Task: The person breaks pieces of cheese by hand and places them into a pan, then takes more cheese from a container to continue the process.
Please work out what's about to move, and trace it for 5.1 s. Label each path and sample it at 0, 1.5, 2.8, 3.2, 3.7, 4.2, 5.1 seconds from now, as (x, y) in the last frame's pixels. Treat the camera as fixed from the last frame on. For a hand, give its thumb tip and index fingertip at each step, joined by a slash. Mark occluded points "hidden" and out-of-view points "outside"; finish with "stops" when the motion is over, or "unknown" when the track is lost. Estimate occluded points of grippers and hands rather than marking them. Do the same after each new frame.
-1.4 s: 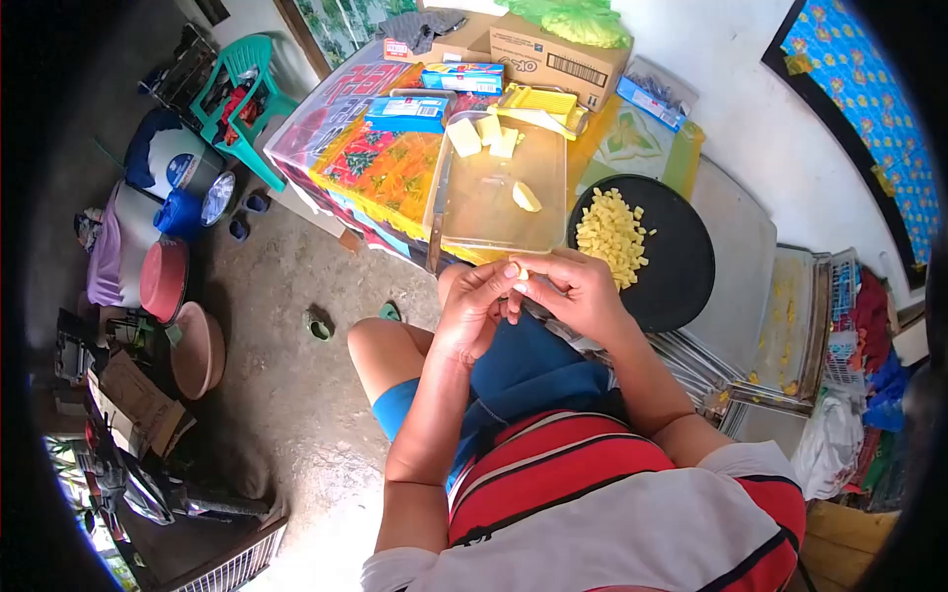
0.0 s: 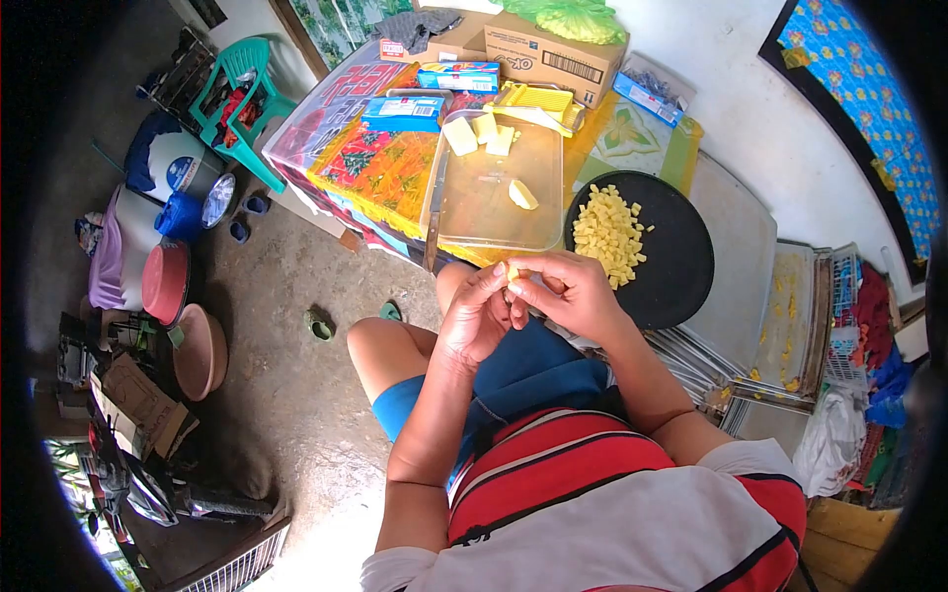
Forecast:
small cheese cube: (512, 272) (518, 275) (521, 276) (523, 275) (525, 267) (529, 266) (614, 187)
left hand: (495, 266)/(515, 275) (510, 269)/(517, 282) (511, 272)/(519, 281) (514, 270)/(520, 280) (506, 259)/(525, 274) (513, 259)/(530, 268) (516, 270)/(531, 273)
right hand: (521, 287)/(517, 265) (522, 288)/(521, 266) (524, 289)/(523, 267) (528, 287)/(527, 265) (531, 284)/(528, 261) (534, 284)/(530, 258) (612, 191)/(615, 177)

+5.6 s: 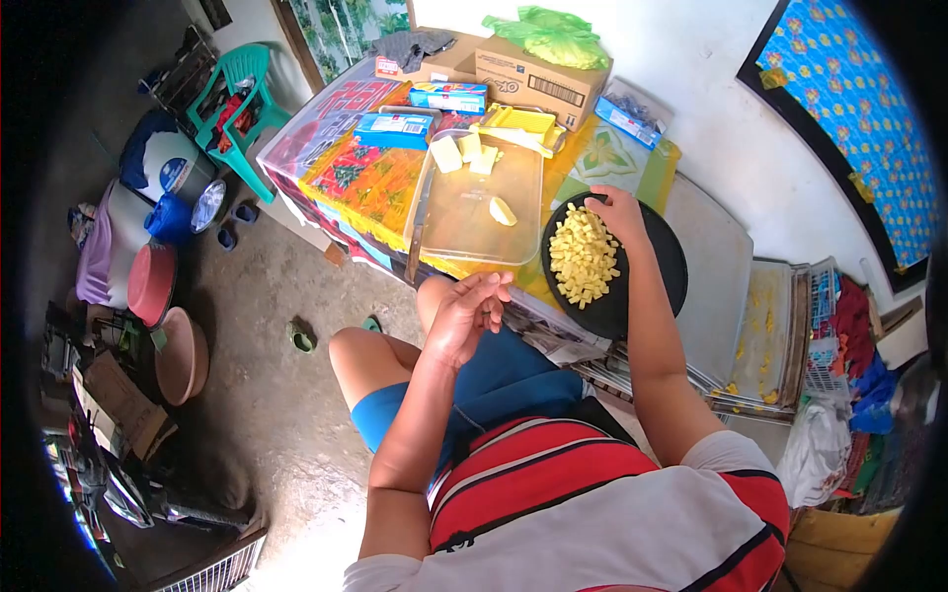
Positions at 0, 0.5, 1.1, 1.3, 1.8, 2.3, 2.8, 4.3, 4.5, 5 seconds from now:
small cheese piece: hidden (524, 233) (502, 264) stops
left hand: (493, 277)/(507, 280) (498, 257)/(497, 250) (493, 265)/(495, 261) (482, 265)/(488, 262) (490, 268)/(489, 262) (494, 278)/(492, 269) (488, 278)/(494, 269) (490, 279)/(490, 269) stops
right hand: (589, 202)/(594, 192) (537, 234)/(528, 220) (519, 262)/(509, 251) (519, 258)/(508, 249) (533, 239)/(522, 243) (508, 267)/(506, 267) (510, 266)/(502, 267) (506, 272)/(492, 267) (506, 272)/(490, 265) (510, 263)/(493, 260)

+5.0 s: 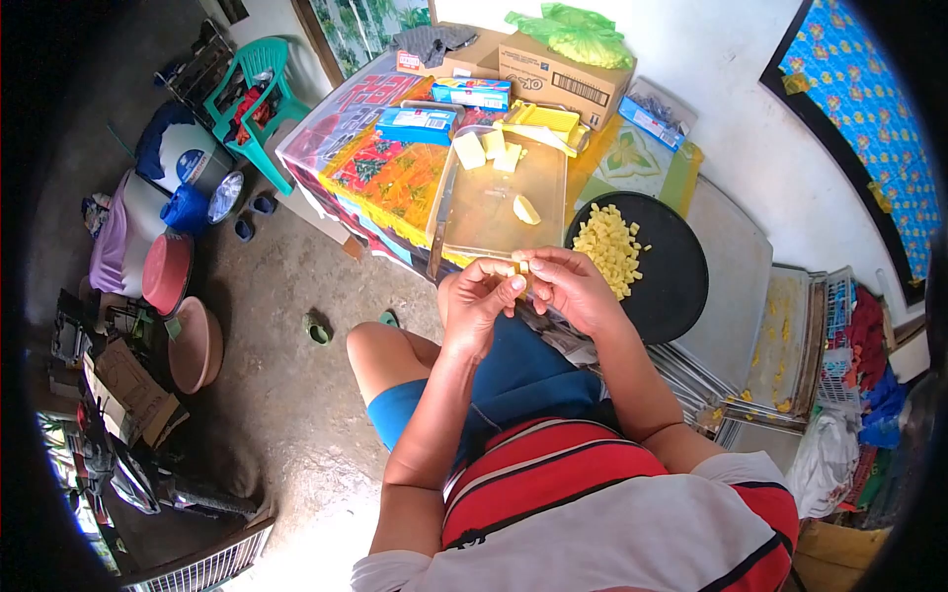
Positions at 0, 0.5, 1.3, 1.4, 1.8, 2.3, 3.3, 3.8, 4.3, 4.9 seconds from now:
right hand: (536, 264)/(519, 260) (532, 274)/(520, 269) (532, 273)/(521, 268) (530, 273)/(519, 268) (530, 274)/(518, 269) (525, 277)/(516, 272) (517, 280)/(505, 268) (514, 298)/(506, 273) stops

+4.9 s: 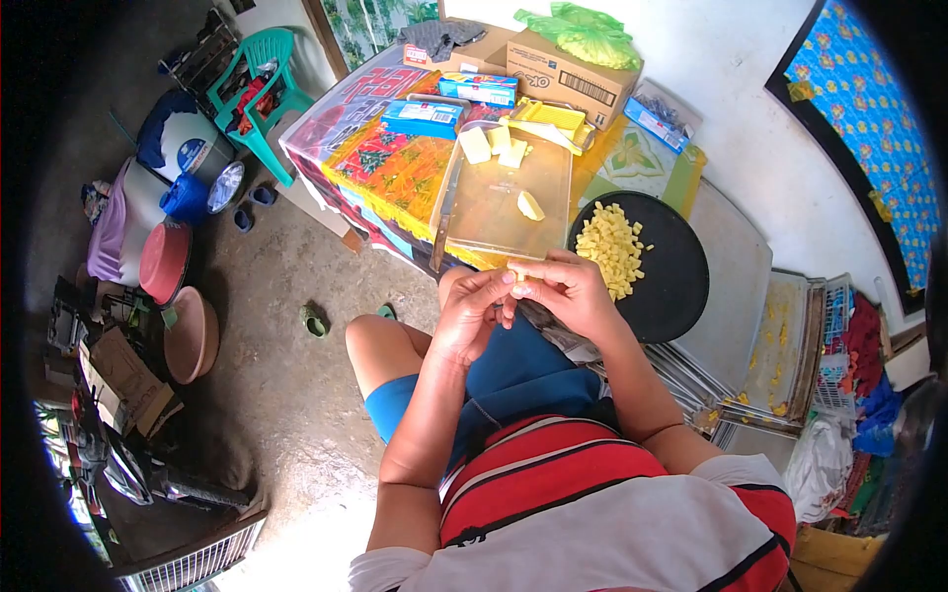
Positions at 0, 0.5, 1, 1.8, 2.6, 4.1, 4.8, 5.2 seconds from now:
small cheese piece: (520, 275) (516, 274) (516, 274) (508, 268) stops
small cheese cube: hidden hidden hidden hidden (547, 259) (536, 250) (528, 261) (525, 266)
left hand: (507, 273)/(516, 284) (500, 269)/(511, 282) (501, 269)/(516, 279) (500, 266)/(510, 273) (488, 265)/(499, 271) (489, 264)/(505, 262) stops
right hand: (522, 288)/(516, 264) (523, 286)/(516, 264) (525, 286)/(516, 264) (518, 291)/(514, 250) (550, 261)/(531, 234) (548, 255)/(533, 240) (543, 258)/(532, 247) (541, 262)/(530, 254)

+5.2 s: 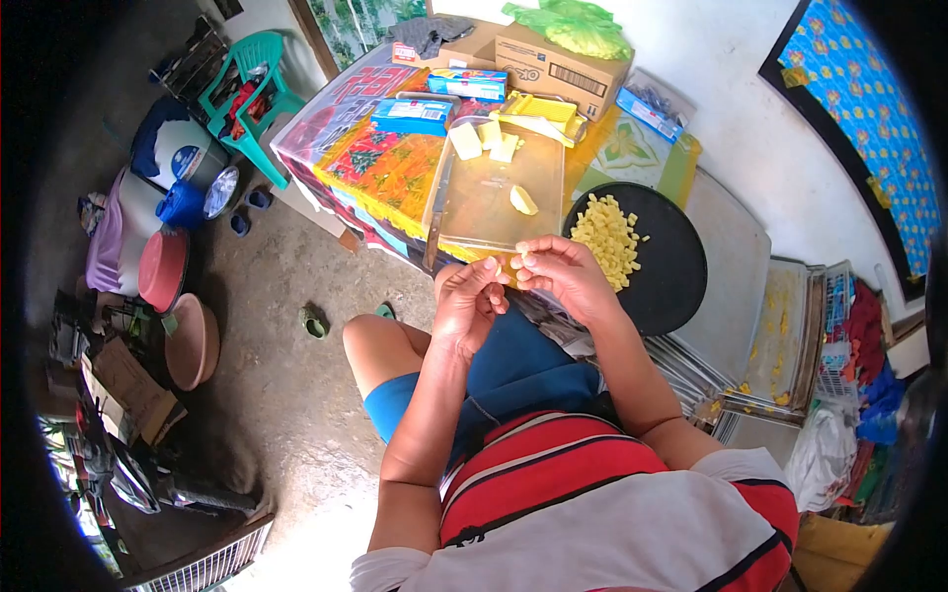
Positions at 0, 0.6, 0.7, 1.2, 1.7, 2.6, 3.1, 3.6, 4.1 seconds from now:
small cheese piece: (498, 269) (505, 256) (510, 256) (571, 215) (578, 206) (603, 203) (597, 201) (606, 204) hidden
small cheese cube: (517, 262) (553, 242) (566, 237) (610, 213) (624, 202) hidden hidden hidden hidden
left hand: (487, 262)/(497, 263) (493, 239)/(506, 253) (506, 237)/(515, 250) (564, 207)/(576, 211) (573, 200)/(585, 204) (597, 196)/(602, 206) (595, 198)/(597, 206) (603, 208)/(604, 204) (604, 210)/(606, 206)
right hand: (532, 258)/(521, 250) (560, 246)/(547, 233) (573, 243)/(561, 231) (614, 221)/(608, 209) (634, 202)/(623, 194) (614, 212)/(610, 201) (608, 205)/(603, 198) (627, 203)/(622, 199) (625, 207)/(620, 197)

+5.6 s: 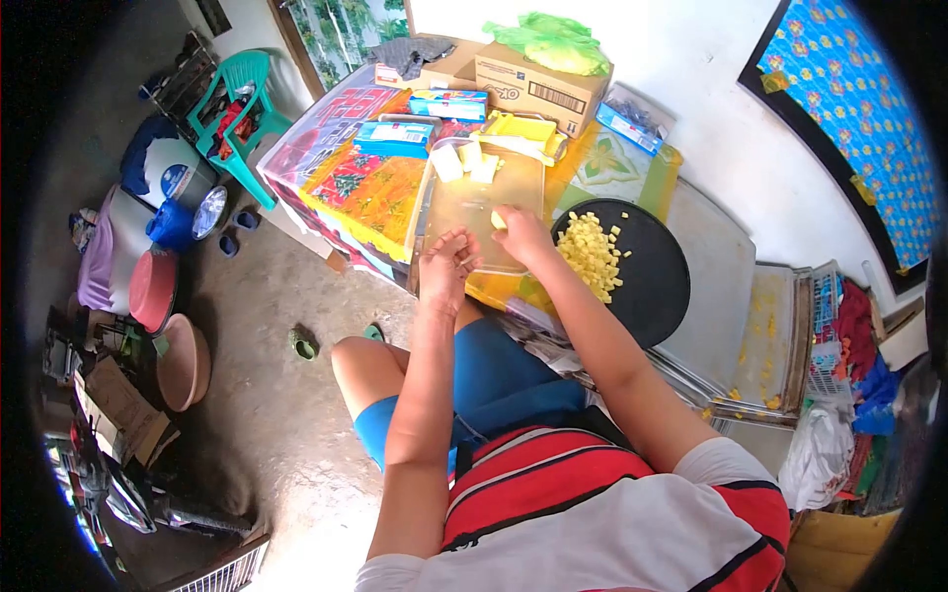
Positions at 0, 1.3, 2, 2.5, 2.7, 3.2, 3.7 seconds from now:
long pale yellow cheese chunk: (499, 219) (480, 224) (481, 230) (483, 235) (486, 236) (487, 221) (490, 220)
left hand: (459, 238)/(464, 230) (471, 227)/(479, 220) (469, 231)/(482, 226) (472, 228)/(485, 227) (473, 228)/(485, 227) (482, 223)/(489, 220) (478, 221)/(487, 220)

